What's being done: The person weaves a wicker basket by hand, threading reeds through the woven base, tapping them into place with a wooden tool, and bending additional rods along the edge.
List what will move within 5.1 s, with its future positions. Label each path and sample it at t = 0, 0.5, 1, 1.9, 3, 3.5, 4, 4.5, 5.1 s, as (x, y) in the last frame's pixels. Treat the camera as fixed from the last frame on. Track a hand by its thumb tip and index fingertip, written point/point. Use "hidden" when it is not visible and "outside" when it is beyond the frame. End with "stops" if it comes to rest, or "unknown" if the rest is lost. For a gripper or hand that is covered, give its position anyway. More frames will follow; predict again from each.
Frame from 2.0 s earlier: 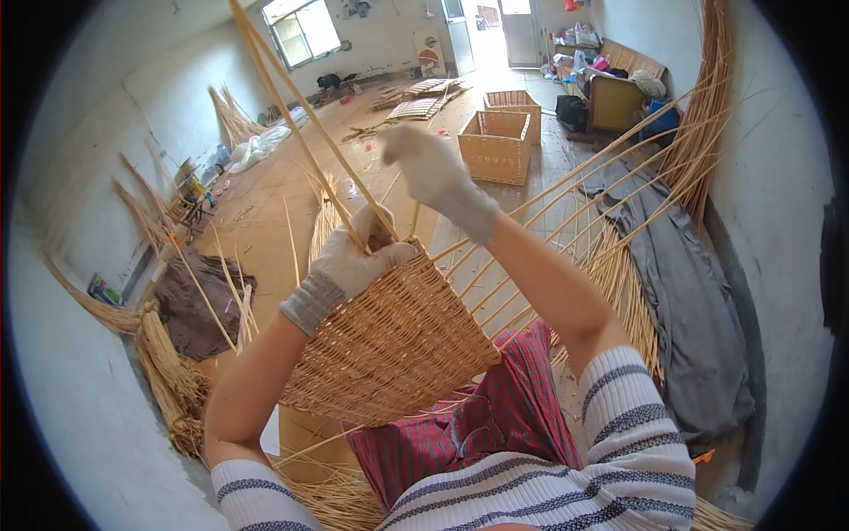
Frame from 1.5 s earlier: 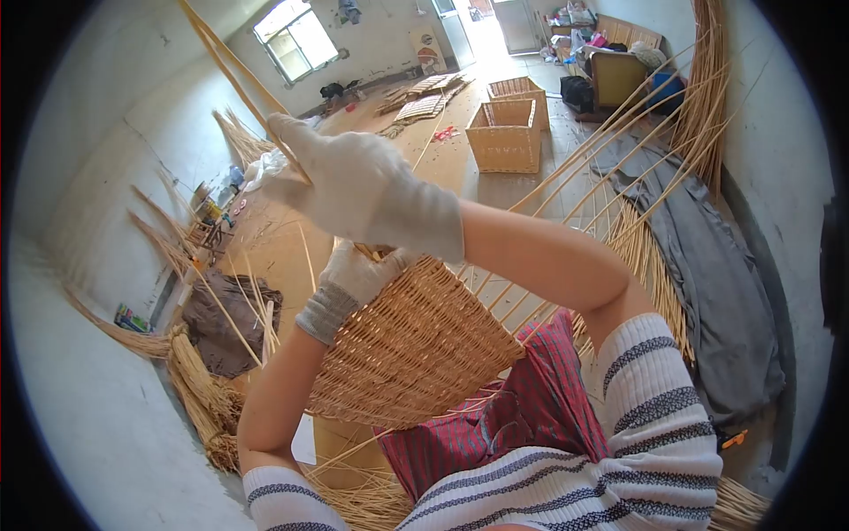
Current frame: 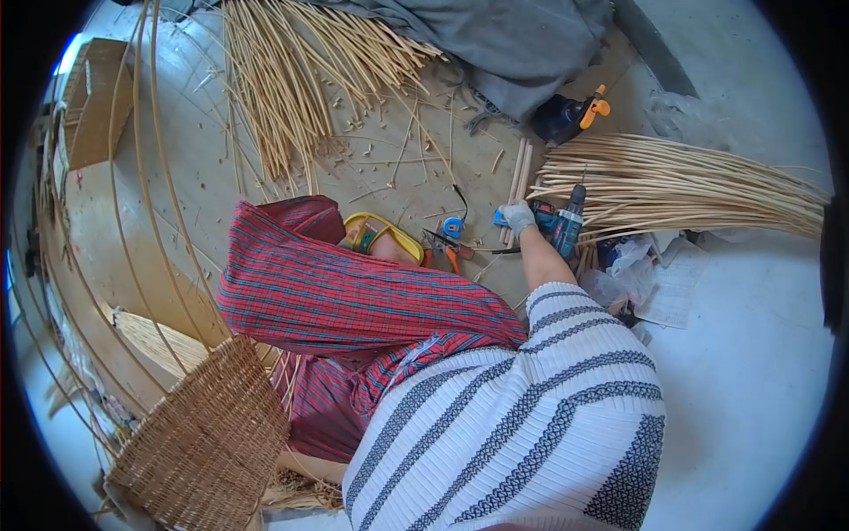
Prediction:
woven wicker basket: (202, 438) (203, 455) (197, 527) outside (191, 530) (184, 522) (197, 516) (201, 496) (199, 496)
short wooden stick: (516, 186) (352, 169) hidden hidden hidden hidden hidden hidden hidden
left hand: (105, 481)/(104, 481) (124, 487)/(119, 473) (147, 509)/(126, 505) (141, 511)/(118, 501) (121, 513)/(129, 501) (112, 501)/(131, 499) (148, 499)/(125, 479) (149, 476)/(132, 473) (133, 470)/(129, 471)
right hand: (501, 208)/(510, 202) (360, 195)/(367, 178) unknown

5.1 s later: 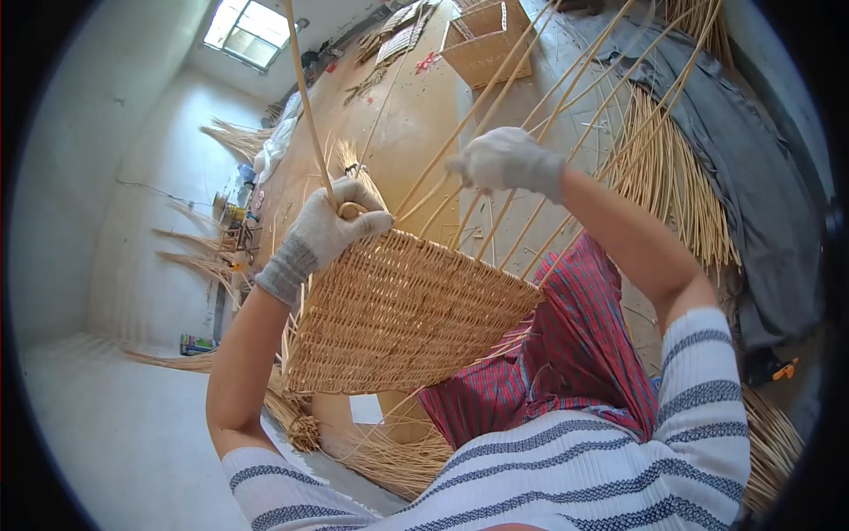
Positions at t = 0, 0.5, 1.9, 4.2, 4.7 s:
right hand: (460, 180)/(476, 176) (382, 224)/(375, 186) (242, 107)/(234, 81) unknown

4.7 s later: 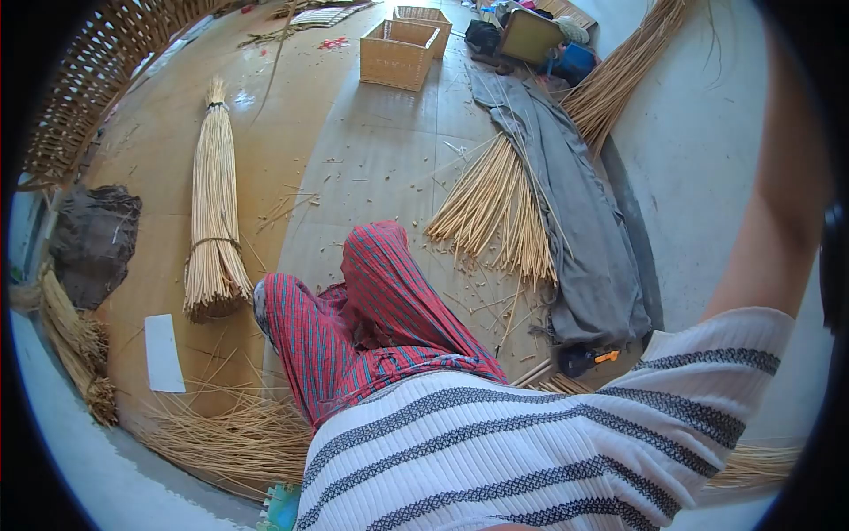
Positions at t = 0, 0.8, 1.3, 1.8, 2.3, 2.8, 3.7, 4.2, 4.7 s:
woven wicker basket: hidden (267, 225) (272, 202) (271, 208) (279, 193) (268, 209) (262, 221) (269, 216) (274, 207)

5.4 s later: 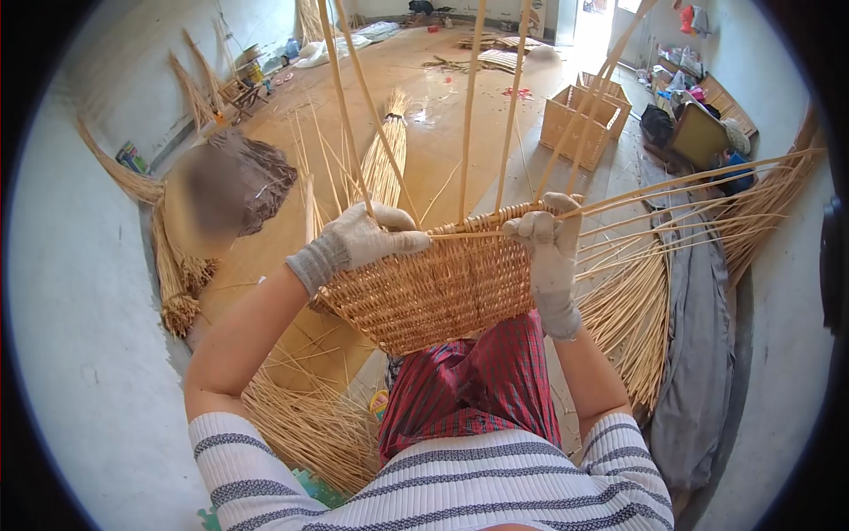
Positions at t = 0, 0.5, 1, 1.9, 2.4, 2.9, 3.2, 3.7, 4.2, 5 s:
woven wicker basket: (438, 281) (450, 277) (457, 279) (449, 285) (464, 276) (465, 274) (454, 279) (462, 278) (469, 278) (474, 271)
short wooden stick: hidden hidden (319, 208) (311, 221) (307, 224) (314, 214) (302, 210) (302, 223) (300, 236) (322, 217)
left hand: (427, 245)/(414, 239) (427, 250)/(415, 199) (422, 252)/(422, 220) (457, 228)/(435, 218) (446, 229)/(442, 199) (444, 202)/(446, 196) (448, 193)/(445, 205) (487, 221)/(468, 219) (485, 223)/(476, 165) (481, 230)/(465, 211)
right hand: (542, 216)/(548, 198) (428, 131)/(423, 116) (437, 47)/(410, 24) (500, 148)/(504, 139) (428, 93)/(433, 78) (593, 165)/(583, 159) (600, 192)/(584, 188) (592, 186)/(584, 181) (481, 126)/(486, 115) (610, 170)/(605, 161)

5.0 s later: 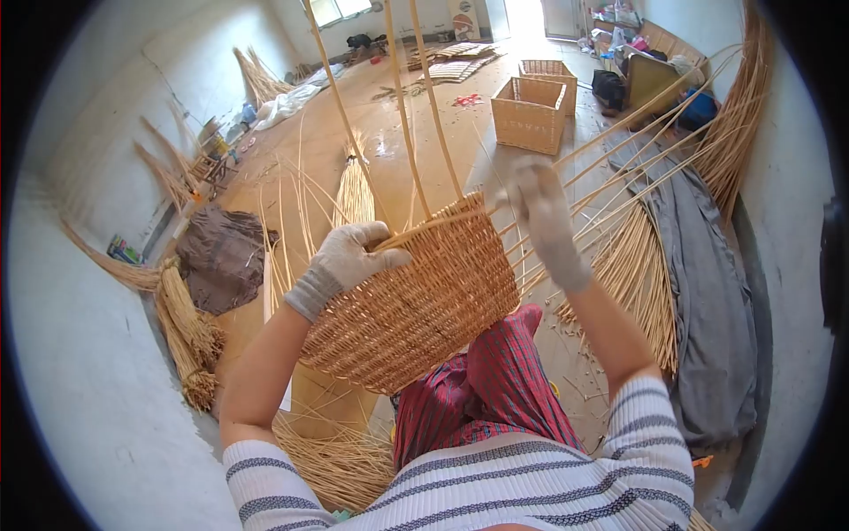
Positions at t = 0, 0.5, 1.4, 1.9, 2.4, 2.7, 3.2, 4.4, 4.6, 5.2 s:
short wooden stick: (268, 285) (264, 286) (256, 288) (254, 303) (264, 297) (275, 292) hidden hidden hidden (278, 287)
left hand: (406, 260)/(394, 245) (417, 217)/(437, 199) (439, 226)/(421, 232) (436, 232)/(410, 194) (433, 239)/(423, 206) (437, 239)/(432, 208) (446, 202)/(440, 206) (453, 200)/(446, 206) (455, 203)/(435, 216) (462, 213)/(448, 172)
right hand: (518, 160)/(512, 153) (529, 176)/(521, 173) (520, 174)/(512, 169) (418, 123)/(420, 117) (413, 69)/(405, 48) (477, 105)/(484, 64) (480, 199)/(487, 181) (525, 171)/(514, 184) (523, 175)/(513, 182) (416, 151)/(412, 144)

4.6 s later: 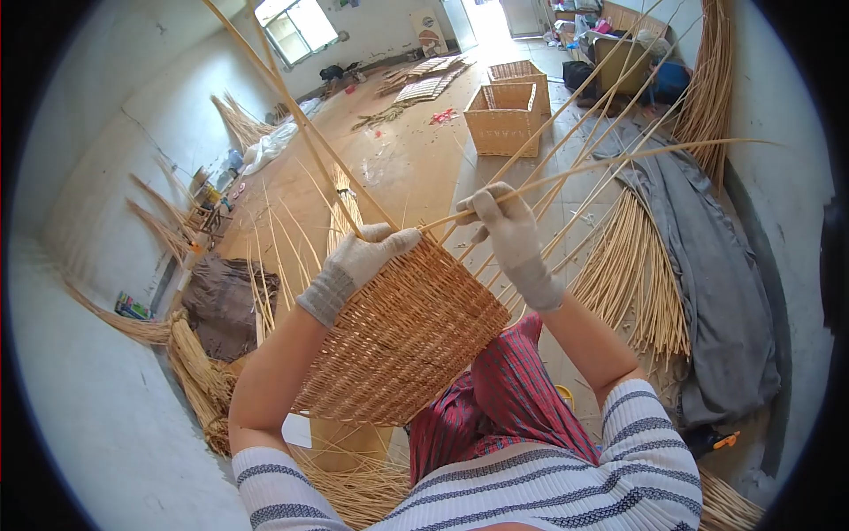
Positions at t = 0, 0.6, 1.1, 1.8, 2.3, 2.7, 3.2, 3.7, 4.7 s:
woven wicker basket: (398, 332) (403, 336) (406, 334) (419, 336) (454, 349) (523, 331) (491, 344) (439, 371) (451, 388)
short wooden stick: hidden (261, 343) (259, 347) hidden hidden hidden hidden hidden (309, 412)
short wooden stick: hidden hidden hidden hidden hidden (648, 461) (648, 461) (641, 451) (390, 195)
left hand: (417, 238)/(403, 252) (423, 248)/(405, 209) (428, 255)/(422, 219) (429, 233)/(424, 211) (450, 199)/(442, 180) (555, 189)/(532, 168) (475, 204)/(452, 170) (372, 265)/(348, 236) (457, 325)/(423, 289)
right hand: (480, 198)/(472, 206) (378, 189)/(374, 181) (440, 144)/(432, 150) (440, 250)/(442, 241) (460, 248)/(470, 199) (599, 395)/(603, 388) (620, 475)/(624, 474) (623, 462)/(625, 469) (404, 202)/(399, 197)

